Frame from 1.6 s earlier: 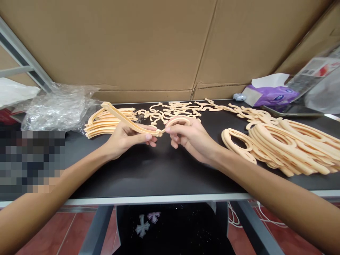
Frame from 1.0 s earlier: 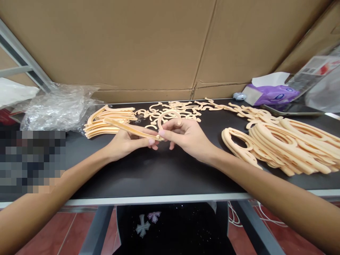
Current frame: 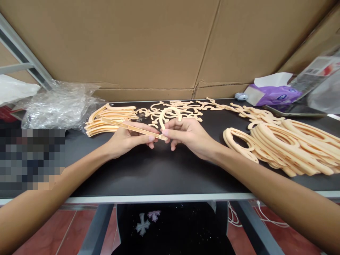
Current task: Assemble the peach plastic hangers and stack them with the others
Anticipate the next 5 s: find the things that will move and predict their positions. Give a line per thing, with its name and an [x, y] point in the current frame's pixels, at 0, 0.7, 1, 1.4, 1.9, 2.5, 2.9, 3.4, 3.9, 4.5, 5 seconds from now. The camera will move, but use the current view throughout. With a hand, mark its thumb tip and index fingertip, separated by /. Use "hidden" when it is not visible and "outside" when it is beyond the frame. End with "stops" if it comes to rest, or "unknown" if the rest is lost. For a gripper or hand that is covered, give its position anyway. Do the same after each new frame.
peach plastic hanger arm: [138, 130] [135, 127] [135, 128] [137, 126] [135, 126] [135, 127] [135, 128] [131, 126] [131, 123] [136, 128] [137, 130]
large peach hanger hook: [169, 111] [165, 117] [164, 117] [159, 120] [163, 119] [157, 117] [155, 117] [160, 124] [176, 118] [172, 128] [170, 130]
left hand: [157, 139]/[159, 135] [158, 138]/[157, 139] [157, 140]/[157, 140] [159, 141]/[157, 142] [158, 139]/[158, 139] [157, 137]/[158, 137] [156, 138]/[159, 138] [154, 132]/[158, 128] [155, 134]/[154, 134] [155, 139]/[154, 140] [155, 141]/[154, 143]
right hand: [159, 133]/[164, 134] [155, 139]/[162, 139] [157, 139]/[162, 140] [156, 139]/[159, 141] [157, 138]/[162, 139] [162, 135]/[163, 136] [159, 139]/[156, 131] [162, 139]/[158, 140] [162, 138]/[164, 136] [158, 148]/[162, 144] [161, 148]/[161, 147]

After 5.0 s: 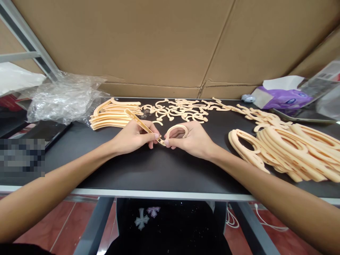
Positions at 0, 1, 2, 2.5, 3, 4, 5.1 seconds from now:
peach plastic hanger arm: [142, 125] [141, 116] [126, 111] [123, 108] [122, 111] [153, 128] [161, 131]
large peach hanger hook: [176, 127] [180, 122] [174, 108] [170, 103] [166, 109] [190, 98] [200, 85]
peach plastic hanger arm: hidden hidden hidden hidden hidden [121, 115] [154, 145]
small peach clip hook: hidden hidden [159, 129] [165, 128] [165, 128] [168, 126] [168, 126]
left hand: [160, 137]/[159, 140] [163, 137]/[159, 136] [156, 123]/[151, 122] [154, 117]/[148, 116] [152, 119]/[147, 116] [128, 117]/[128, 116] [157, 142]/[157, 137]
right hand: [165, 145]/[166, 144] [162, 137]/[168, 137] [167, 139]/[168, 142] [167, 137]/[167, 139] [166, 136]/[164, 136] [179, 114]/[175, 119] [189, 106]/[181, 110]

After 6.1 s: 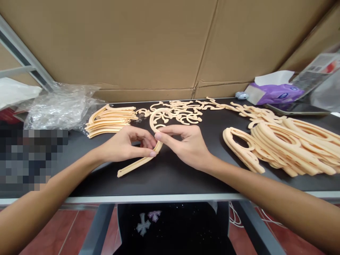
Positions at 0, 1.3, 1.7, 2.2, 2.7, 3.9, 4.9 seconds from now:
peach plastic hanger arm: [141, 161] [144, 153] [139, 153] [155, 134] [165, 129] [181, 122] [182, 125]
large peach hanger hook: [158, 115] [147, 111] [146, 99] [148, 100] [149, 102] [151, 108] [150, 136]
peach plastic hanger arm: hidden [140, 139] [136, 128] [136, 130] [136, 132] hidden hidden
left hand: [157, 154]/[154, 153] [153, 141]/[155, 135] [143, 130]/[147, 122] [143, 131]/[147, 125] [146, 132]/[149, 127] [152, 133]/[153, 134] [150, 138]/[157, 136]
right hand: [156, 135]/[153, 137] [155, 134]/[153, 132] [148, 159]/[145, 157] [166, 136]/[161, 138] [178, 119]/[169, 119] [168, 127]/[167, 128] [167, 127]/[165, 130]

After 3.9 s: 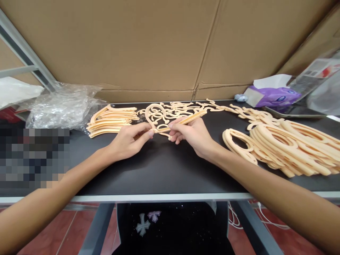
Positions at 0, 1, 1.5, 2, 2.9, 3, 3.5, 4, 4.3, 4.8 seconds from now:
peach plastic hanger arm: [182, 123] [184, 126] [182, 134] [182, 135] [182, 126] [183, 123] [168, 123] [163, 126] [162, 127] [162, 139]
large peach hanger hook: [152, 109] [151, 136] [154, 138] [153, 138] [150, 131] [148, 123] [147, 99] [135, 90] [133, 89] [146, 111]
peach plastic hanger arm: hidden hidden [122, 137] [121, 140] hidden hidden hidden [126, 126] [124, 124] [127, 129]
left hand: [153, 133]/[154, 134] [151, 138]/[158, 137] [152, 140]/[159, 138] [151, 140]/[158, 139] [152, 138]/[154, 136] [152, 136]/[153, 135] [146, 125]/[149, 127] [141, 119]/[144, 125] [138, 117]/[142, 121] [148, 129]/[148, 131]
right hand: [169, 128]/[169, 128] [169, 128]/[166, 130] [168, 132]/[163, 135] [168, 132]/[163, 136] [167, 130]/[165, 135] [166, 127]/[167, 132] [177, 110]/[179, 109] [170, 124]/[170, 132] [171, 124]/[170, 131] [167, 139]/[173, 146]

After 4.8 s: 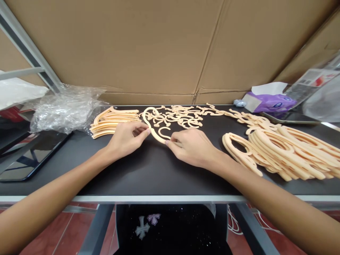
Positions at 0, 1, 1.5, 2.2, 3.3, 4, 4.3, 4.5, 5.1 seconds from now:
peach plastic hanger arm: [164, 142] [174, 144] [174, 144] [174, 144] [183, 145] [179, 146] [178, 145] [176, 143] [164, 142]
large peach hanger hook: [149, 113] [155, 122] [155, 122] [155, 122] [155, 122] [155, 117] [148, 119] [137, 119] [122, 134]
peach plastic hanger arm: [130, 131] [134, 141] [134, 141] [134, 141] [134, 141] [135, 141] [130, 142] [126, 142] [111, 150]
curved peach hanger extension: hidden hidden hidden hidden [194, 127] [189, 131] [190, 129] [191, 128] [202, 119]
left hand: [150, 131]/[150, 133] [166, 162]/[167, 163] [165, 162]/[166, 163] [168, 168]/[172, 165] [179, 154]/[181, 150] [176, 147]/[186, 149] [175, 148]/[186, 145] [170, 146]/[181, 143] [164, 144]/[175, 139]
right hand: [169, 141]/[175, 148] [198, 157]/[202, 162] [210, 114]/[214, 116] [217, 115]/[214, 116] [189, 118]/[185, 112] [189, 125]/[183, 116] [193, 128]/[184, 115] [192, 128]/[185, 114] [184, 117]/[187, 123]

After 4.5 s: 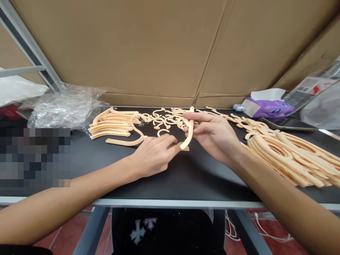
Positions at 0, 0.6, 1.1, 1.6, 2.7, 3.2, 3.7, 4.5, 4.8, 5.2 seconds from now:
peach plastic hanger arm: [175, 146] [163, 144] [161, 141] [161, 146] [162, 151] [163, 151] [162, 150] [165, 151] stops
large peach hanger hook: [136, 120] [121, 135] [118, 123] [114, 122] [109, 130] [114, 126] [113, 122] [114, 123] [114, 122] [119, 132]
peach plastic hanger arm: [125, 143] [109, 152] [102, 150] [95, 150] [97, 146] [100, 144] [97, 147] [101, 142] [101, 143] [107, 147]
curved peach hanger extension: [190, 131] [202, 123] [194, 129] [190, 132] [184, 136] [185, 137] [185, 137] [186, 138] [189, 146] [192, 146]
left hand: [169, 148]/[180, 146] [163, 146]/[174, 142] [160, 141]/[167, 142] [159, 146]/[160, 148] [159, 151]/[162, 154] [158, 151]/[162, 155] [158, 150]/[161, 154] [160, 150]/[162, 154] [160, 149]/[162, 153] [164, 149]/[166, 153]
right hand: [192, 132]/[185, 117] [184, 120]/[187, 127] [175, 131]/[177, 128] [175, 141]/[175, 134] [175, 149]/[174, 143] [173, 149]/[173, 143] [174, 148]/[171, 145] [174, 149]/[174, 141] [206, 107]/[206, 108] [233, 119]/[232, 118]

